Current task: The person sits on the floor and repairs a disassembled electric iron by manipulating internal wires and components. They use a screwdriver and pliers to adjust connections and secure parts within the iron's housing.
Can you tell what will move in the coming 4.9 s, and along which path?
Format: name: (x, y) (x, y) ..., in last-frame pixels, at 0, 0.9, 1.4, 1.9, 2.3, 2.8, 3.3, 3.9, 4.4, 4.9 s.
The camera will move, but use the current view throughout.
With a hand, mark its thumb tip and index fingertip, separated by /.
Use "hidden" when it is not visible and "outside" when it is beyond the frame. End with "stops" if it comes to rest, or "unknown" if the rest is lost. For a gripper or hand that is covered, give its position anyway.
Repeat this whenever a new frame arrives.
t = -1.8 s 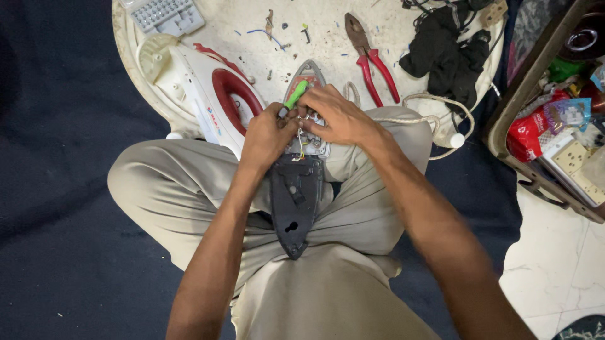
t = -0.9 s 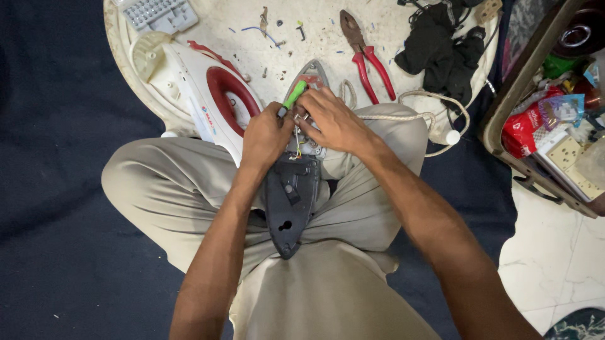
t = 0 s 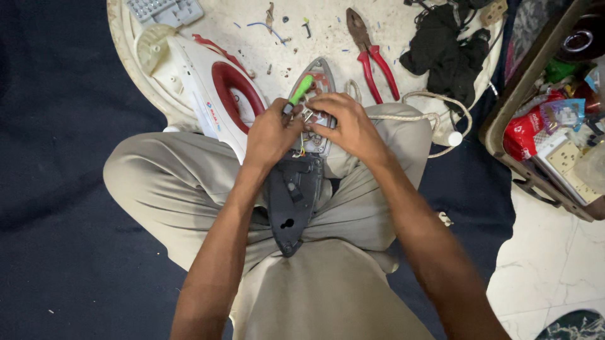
green-handled screwdriver: (299, 93) (309, 94) (324, 98) (325, 89) (323, 83) (314, 77) (312, 74) (298, 75) (295, 73) (302, 76)
iron soleplate assembly with dark cover: (299, 158) (301, 156) (304, 157) (307, 157) (309, 153) (307, 155) (304, 155) (300, 149) (300, 143) (300, 141)
left hand: (303, 118)/(289, 109) (309, 121)/(295, 102) (316, 113)/(310, 101) (318, 110)/(306, 108) (316, 103)/(302, 95) (319, 109)/(300, 94) (317, 111)/(300, 105) (296, 96)/(292, 89) (295, 94)/(291, 89) (297, 94)/(294, 79)
right hand: (312, 128)/(311, 105) (323, 113)/(334, 79) (325, 115)/(334, 84) (323, 109)/(331, 87) (322, 107)/(334, 80) (321, 110)/(328, 83) (322, 112)/(328, 86) (310, 112)/(309, 94) (315, 98)/(308, 88) (314, 98)/(309, 83)

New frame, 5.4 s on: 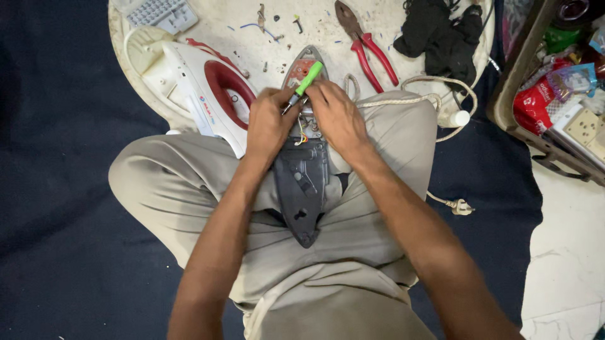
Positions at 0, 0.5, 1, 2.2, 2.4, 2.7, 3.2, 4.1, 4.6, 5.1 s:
green-handled screwdriver: (305, 82) (282, 62) (283, 45) (268, 58) (270, 67) (276, 67) (285, 73) (294, 74) (295, 77) (287, 79)
iron soleplate assembly with dark cover: (303, 144) (301, 144) (299, 144) (299, 133) (302, 133) stops
left hand: (299, 106)/(295, 86) (283, 80)/(284, 85) (281, 79)/(286, 63) (288, 90)/(284, 80) (289, 92)/(283, 81) (291, 93)/(284, 81) (296, 96)/(286, 90) (298, 86)/(292, 64) (298, 92)/(292, 71) (294, 92)/(294, 79)
right hand: (316, 102)/(310, 89) (307, 100)/(308, 92) (304, 119)/(309, 109) (310, 109)/(304, 88) (311, 108)/(303, 90) (310, 110)/(302, 91) (302, 108)/(303, 89) (314, 102)/(314, 84) (351, 73)/(373, 52) (364, 60)/(383, 59)

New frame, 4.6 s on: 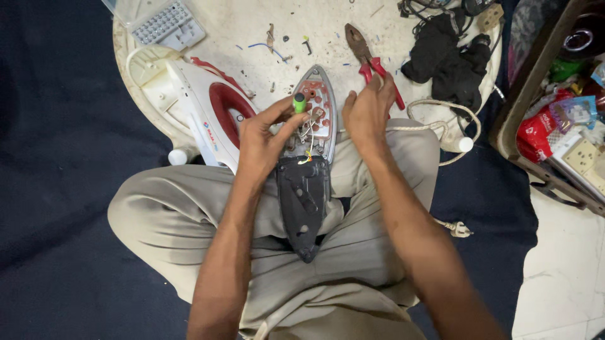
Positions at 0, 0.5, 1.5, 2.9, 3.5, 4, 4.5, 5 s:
green-handled screwdriver: (300, 104) (292, 106) (302, 109) (301, 105) (293, 112) (296, 116) (293, 118) (289, 120)
red-handled pliers: (369, 65) (371, 59) (323, 172) (287, 158) (296, 165) (305, 168) (299, 168) (306, 168)
left hand: (303, 119)/(297, 97) (299, 120)/(299, 106) (301, 125)/(297, 110) (298, 131)/(300, 123) (294, 133)/(290, 124) (287, 128)/(291, 110) (296, 122)/(300, 108) (296, 122)/(295, 108)
right hand: (354, 93)/(377, 73) (368, 78)/(387, 77) (343, 181)/(340, 197) (304, 156)/(289, 176) (300, 159)/(275, 173) (310, 165)/(287, 180) (303, 168)/(282, 183) (310, 168)/(293, 185)

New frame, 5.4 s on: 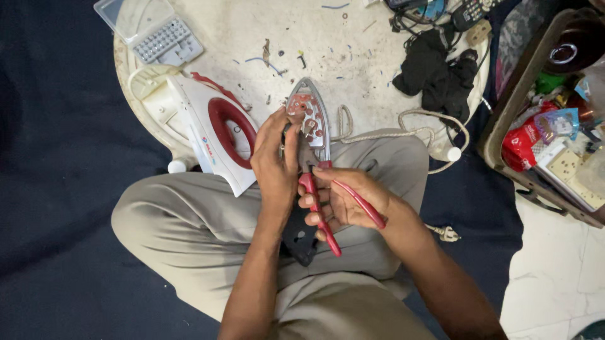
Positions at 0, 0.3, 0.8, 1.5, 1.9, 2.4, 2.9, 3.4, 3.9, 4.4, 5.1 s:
green-handled screwdriver: hidden hidden hidden (297, 137) (296, 135) (295, 132) (293, 129) (296, 126) (287, 136) (301, 131) (313, 127)
red-handled pliers: (314, 174) (314, 179) (298, 180) (288, 180) (281, 178) (291, 180) (299, 178) (309, 173) (313, 176) (315, 179) (294, 174)
left hand: (295, 129)/(294, 119) (301, 135)/(298, 125) (299, 133)/(300, 123) (295, 134)/(302, 127) (296, 132)/(305, 118) (299, 134)/(304, 123) (297, 139)/(300, 112) (301, 138)/(300, 117) (294, 142)/(285, 125) (308, 138)/(301, 120) (311, 135)/(309, 115)
right hand: (319, 169)/(306, 190) (330, 176)/(292, 192) (303, 210)/(273, 208) (287, 221)/(264, 195) (272, 201)/(261, 197) (287, 198)/(270, 208) (299, 197)/(282, 208) (315, 193)/(299, 207) (322, 193)/(312, 212) (322, 204)/(293, 201) (289, 185)/(269, 185)

